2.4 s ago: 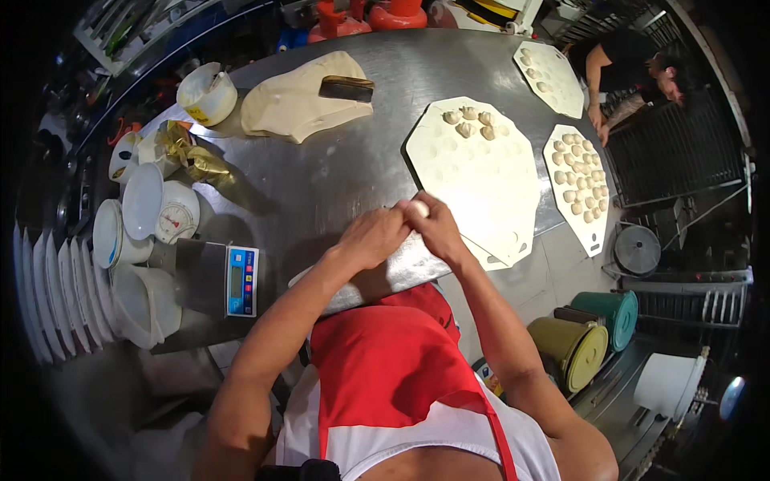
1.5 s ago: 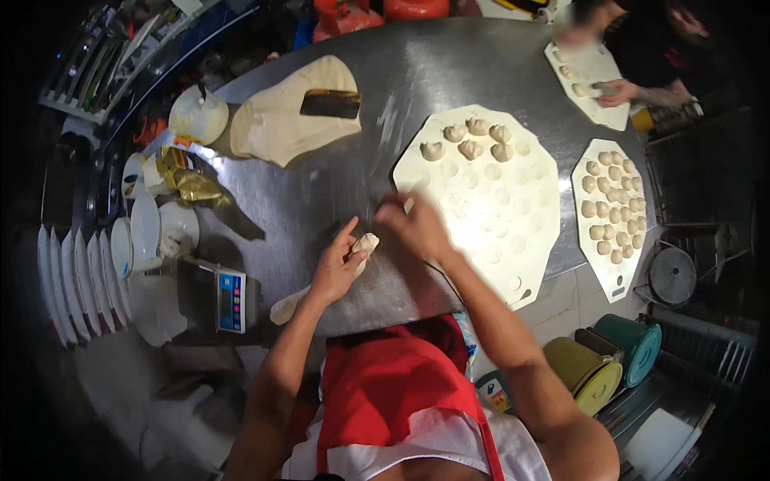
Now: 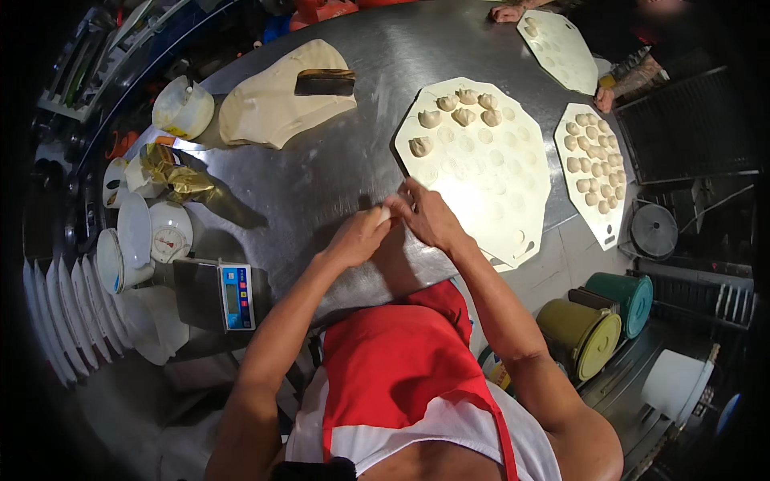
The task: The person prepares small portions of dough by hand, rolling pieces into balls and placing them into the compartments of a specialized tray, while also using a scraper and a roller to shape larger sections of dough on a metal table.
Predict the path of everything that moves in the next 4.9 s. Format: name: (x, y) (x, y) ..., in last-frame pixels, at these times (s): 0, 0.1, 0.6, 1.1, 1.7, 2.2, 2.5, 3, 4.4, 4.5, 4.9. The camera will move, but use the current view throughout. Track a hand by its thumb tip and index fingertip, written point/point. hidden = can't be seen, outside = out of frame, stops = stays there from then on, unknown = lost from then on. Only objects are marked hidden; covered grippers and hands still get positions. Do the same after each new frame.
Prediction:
thick dough log: (380, 221) (380, 225) (381, 241) (373, 170) (373, 170) (373, 170) (373, 170) (373, 170) (362, 220) (365, 218) (396, 204)
dough ball: hidden (418, 197) (452, 150) (445, 134) stops
left hand: (388, 225)/(389, 223) (409, 218)/(406, 219) (377, 203)/(373, 202) (427, 155)/(421, 135) (420, 158)/(418, 137) (422, 161)/(419, 143) (441, 122)/(437, 104) (462, 103)/(462, 92) (338, 212)/(320, 206) (338, 207)/(322, 200) (362, 201)/(363, 185)
right hand: (393, 198)/(403, 194) (407, 190)/(417, 195) (445, 159)/(446, 146) (463, 118)/(468, 105) (465, 127)/(469, 115) (452, 111)/(448, 101) (469, 102)/(465, 90) (486, 106)/(486, 98) (486, 122)/(489, 110) (491, 121)/(495, 113) (491, 116)/(493, 114)

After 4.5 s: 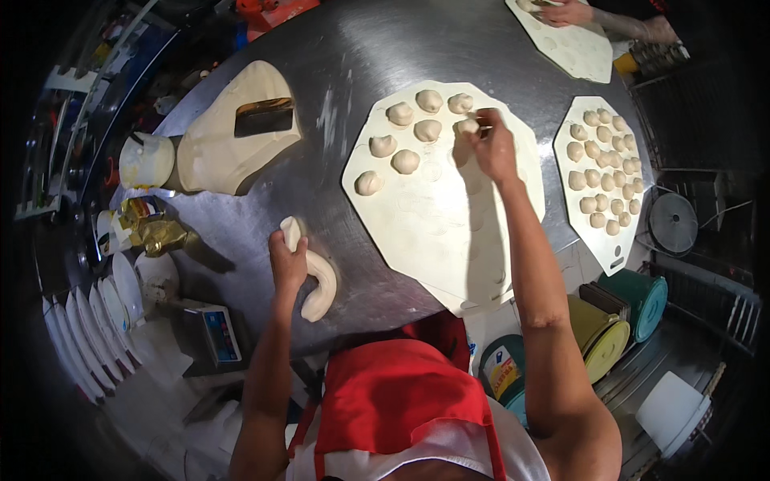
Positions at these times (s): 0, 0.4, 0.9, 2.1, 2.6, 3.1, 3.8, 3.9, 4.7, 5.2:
thick dough log: (316, 267) (328, 273) (334, 305) (319, 325) (351, 298) (382, 270) hidden hidden (311, 341) (352, 279)
dough ball: hidden hidden hidden hidden (339, 322) (443, 216) hidden hidden (433, 242) (457, 158)
left hand: (303, 242)/(288, 234) (316, 246)/(318, 225) (350, 281)/(354, 274) (334, 266)/(324, 230) (354, 301)/(356, 296) (391, 248)/(388, 233) (354, 270)/(353, 250) (348, 278)/(344, 263) (334, 286)/(340, 291) (352, 253)/(350, 231)
right hand: (469, 130)/(475, 117) (468, 124)/(471, 121) (341, 268)/(354, 256) (367, 215)/(376, 195) (321, 308)/(356, 288) (428, 217)/(438, 208) (349, 267)/(359, 256) (342, 279)/(347, 267) (427, 248)/(438, 218) (462, 167)/(467, 158)

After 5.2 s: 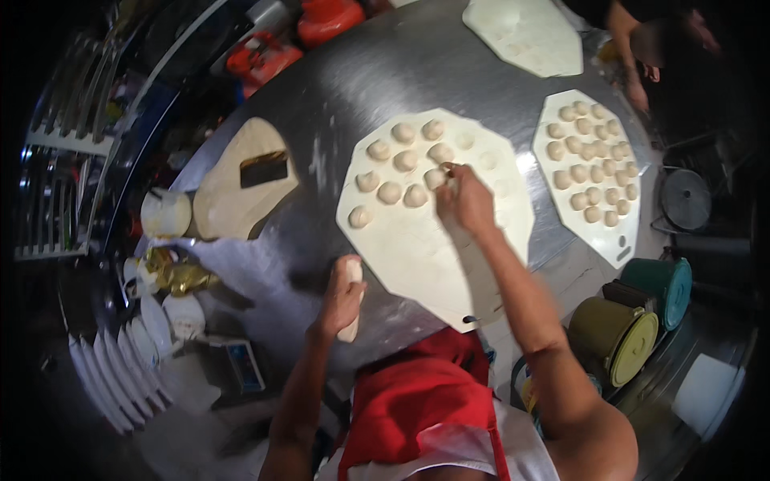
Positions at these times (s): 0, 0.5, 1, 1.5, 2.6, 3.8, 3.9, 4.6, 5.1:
thick dough log: (351, 301) (371, 300) (377, 295) (382, 290) (393, 299) (410, 272) (408, 272) (404, 255) (401, 243)
dough ball: hidden hidden (358, 314) (459, 142) stops
dough ball: hidden hidden hidden hidden (457, 199) (467, 177) stops
left hand: (357, 281)/(353, 261) (368, 312)/(372, 312) (395, 275)/(399, 272) (387, 286)/(376, 255) (397, 284)/(398, 261) (414, 269)/(412, 238) (412, 268)/(412, 238) (443, 247)/(428, 239) (403, 257)/(392, 218)
right hand: (446, 186)/(449, 176) (364, 297)/(381, 282) (355, 297)/(362, 278) (426, 188)/(433, 189) (446, 209)/(459, 194) (442, 214)/(450, 207) (411, 257)/(418, 248) (440, 234)/(440, 218) (408, 243)/(413, 231)

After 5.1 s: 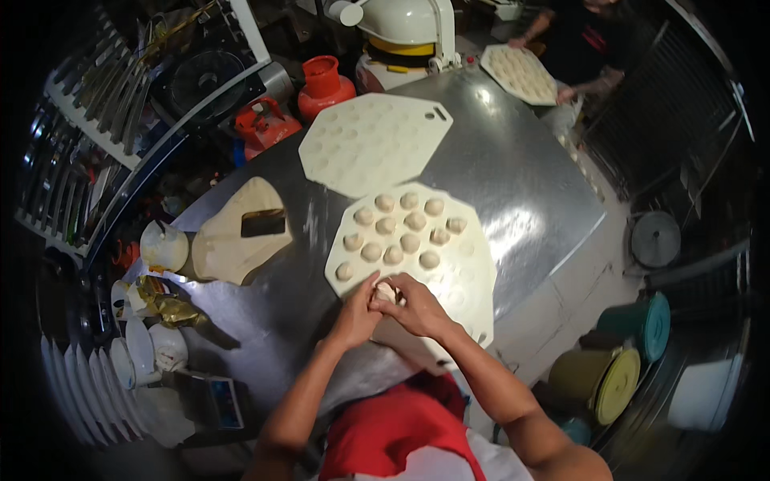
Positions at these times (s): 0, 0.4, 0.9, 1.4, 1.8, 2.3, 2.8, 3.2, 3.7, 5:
dough scraper with wooden handle: (262, 224) (262, 224) (262, 224) (255, 224) (234, 256) (285, 295) (284, 306) (284, 306) (284, 306) (242, 295)
dough ball: hidden (423, 316) (473, 256) hidden hidden hidden (471, 253) stops
dough ball: hidden hidden hidden hidden hidden hidden (314, 364) (341, 368) (353, 366) (375, 284)
left hand: (385, 305)/(377, 273) (418, 330)/(413, 325) (381, 310)/(381, 308) (256, 310)/(256, 312) (244, 279)/(246, 286) (255, 312)/(249, 304) (316, 376)/(297, 342) (341, 384)/(350, 384) (377, 345)/(376, 343) (209, 245)/(202, 241)
right hand: (390, 292)/(395, 284) (412, 303)/(423, 307) (471, 255)/(475, 246) (275, 225)/(273, 209) (254, 254)/(253, 245) (296, 303)/(300, 285) (309, 374)/(309, 357) (336, 367)/(341, 361) (343, 362)/(349, 353) (255, 294)/(253, 269)

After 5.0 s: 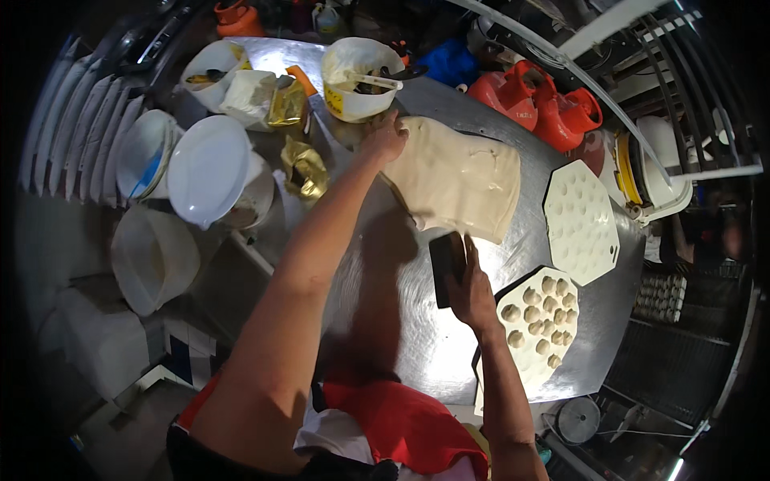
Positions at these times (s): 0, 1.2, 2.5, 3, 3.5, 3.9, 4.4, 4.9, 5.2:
dough scraper with wooden handle: (448, 267) hidden (483, 210) stops
long dough rope: hidden (380, 306) (363, 340) (355, 342) (390, 346) (405, 289) (393, 339) (422, 304) (396, 337)
left hand: (406, 133)/(397, 115) (363, 303)/(359, 282) (361, 351)/(357, 332) (353, 352)/(349, 337) (382, 348)/(379, 337) (411, 252)/(409, 219) (388, 349)/(391, 329) (433, 272)/(419, 237) (379, 357)/(377, 333)
right hand: (452, 270)/(466, 243) (354, 83)/(366, 64) (428, 314)/(443, 296) (404, 307)/(431, 279) (406, 357)/(412, 342) (426, 264)/(436, 241) (393, 352)/(402, 331) (438, 281)/(452, 266) (424, 353)/(437, 333)

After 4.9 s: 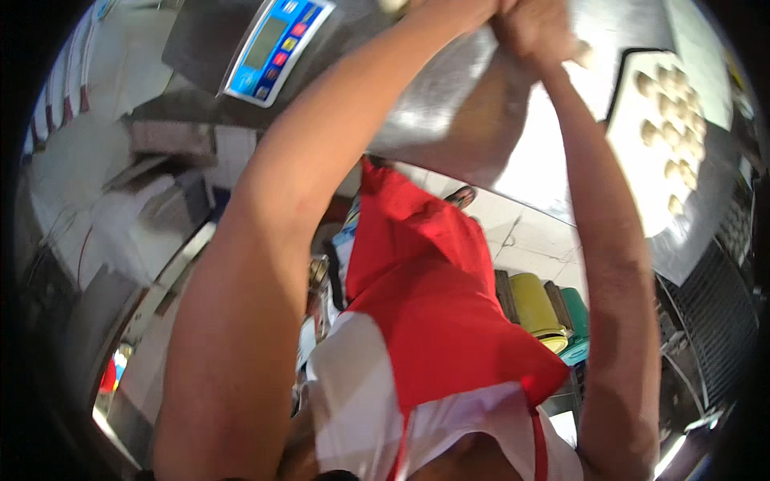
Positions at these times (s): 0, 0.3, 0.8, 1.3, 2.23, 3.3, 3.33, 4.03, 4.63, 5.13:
long dough rope: (493, 26) (457, 68) (492, 14) (501, 69) (410, 68) (447, 88) (447, 89) (514, 95) (433, 65) (564, 112)
dough ball: hidden hidden hidden hidden (617, 154) (604, 151) (607, 146) (629, 109) stops
dough ball: hidden hidden hidden hidden hidden hidden hidden hidden (606, 150) (649, 166)
left hand: outside (431, 106)/(424, 58) outside (430, 99)/(435, 43) (559, 144)/(551, 135) (500, 98)/(492, 104) (503, 97)/(496, 102) (527, 105)/(555, 61) (568, 140)/(567, 127) (569, 123)/(571, 109)
right hand: outside (505, 106)/(523, 67) (540, 14)/(580, 8) (544, 95)/(546, 76) (599, 132)/(596, 135) (593, 159)/(599, 145) (596, 153)/(605, 139) (610, 101)/(631, 94) (603, 127)/(591, 139) (646, 166)/(650, 158)

